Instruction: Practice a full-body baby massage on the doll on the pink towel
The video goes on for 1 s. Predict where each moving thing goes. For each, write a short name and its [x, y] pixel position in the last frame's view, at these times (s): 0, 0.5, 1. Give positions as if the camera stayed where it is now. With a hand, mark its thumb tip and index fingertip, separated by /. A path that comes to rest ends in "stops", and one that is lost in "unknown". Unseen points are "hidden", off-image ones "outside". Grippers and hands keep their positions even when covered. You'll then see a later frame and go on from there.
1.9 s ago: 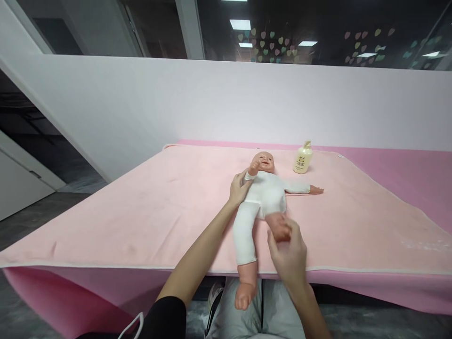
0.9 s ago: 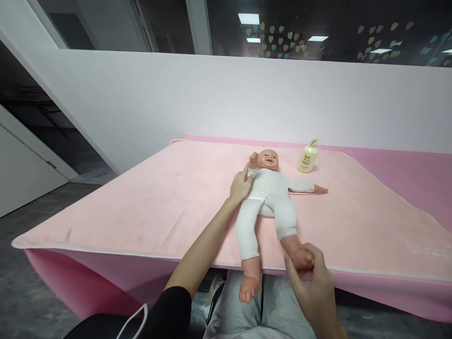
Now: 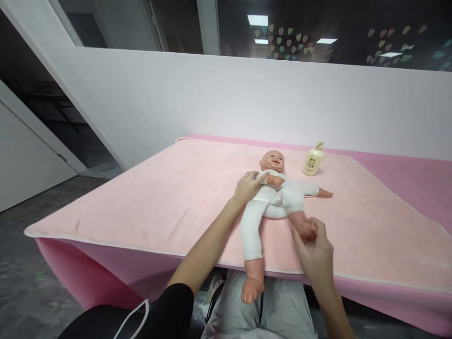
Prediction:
left hand: [259, 181]/[264, 170] [249, 173]/[246, 163] [259, 180]/[261, 167]
right hand: [295, 229]/[304, 221] [298, 279]/[309, 270] [284, 224]/[293, 217]

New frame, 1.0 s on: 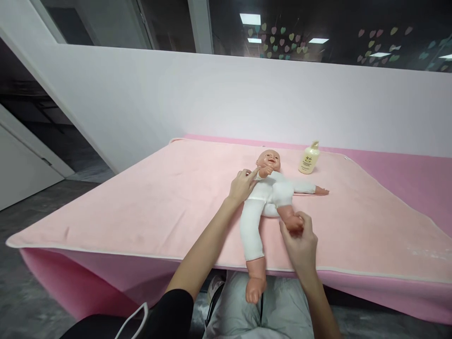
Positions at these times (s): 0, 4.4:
left hand: [256, 180]/[259, 167] [268, 186]/[266, 172]

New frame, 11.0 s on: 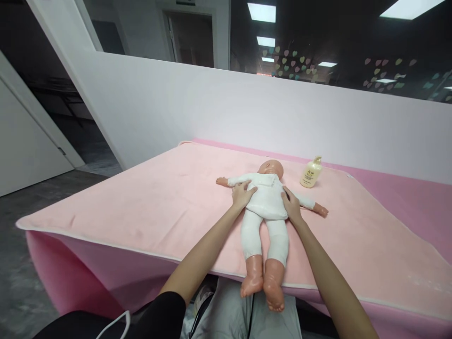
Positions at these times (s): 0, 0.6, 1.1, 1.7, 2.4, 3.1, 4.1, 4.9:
left hand: [255, 187]/[251, 181] [266, 196]/[269, 194] [267, 201]/[270, 196] [267, 205]/[267, 194] [265, 198]/[269, 195] [264, 199]/[268, 198] [267, 193]/[268, 192] [267, 193]/[268, 191]
right hand: [283, 192]/[281, 186] [271, 203]/[268, 203] [279, 195]/[275, 195] [270, 202]/[269, 196] [271, 209]/[277, 207] [274, 197]/[274, 196] [275, 195]/[274, 198] [277, 195]/[275, 197]

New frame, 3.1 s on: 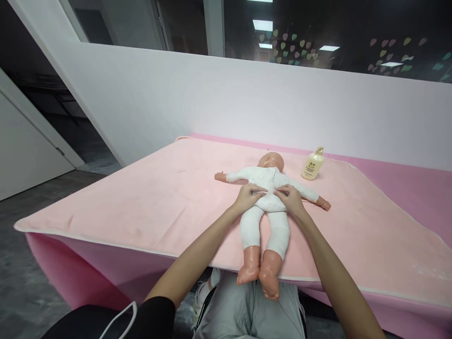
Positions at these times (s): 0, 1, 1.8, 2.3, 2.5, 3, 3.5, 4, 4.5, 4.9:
left hand: [265, 194]/[268, 192] [268, 187]/[268, 186] [267, 187]/[269, 185] [267, 187]/[269, 185] [267, 187]/[269, 185] [263, 182]/[267, 177] [264, 180]/[267, 179] [262, 182]/[265, 180] [263, 182]/[266, 181] [262, 179]/[264, 177]
right hand: [274, 191]/[274, 190] [276, 190]/[275, 192] [278, 189]/[275, 191] [278, 189]/[276, 189] [276, 186]/[279, 180] [274, 184]/[273, 185] [276, 181]/[275, 185] [274, 181]/[271, 177] [275, 180]/[273, 181] [276, 180]/[274, 180]

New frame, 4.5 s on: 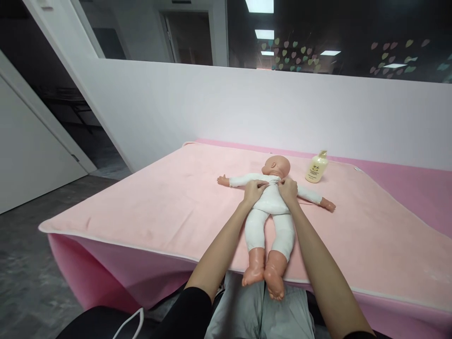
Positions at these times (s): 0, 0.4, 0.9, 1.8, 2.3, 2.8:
right hand: [279, 182]/[278, 184] [280, 183]/[279, 183] [291, 184]/[290, 186] [296, 188]/[290, 193] [295, 188]/[290, 193] [301, 188]/[299, 192]

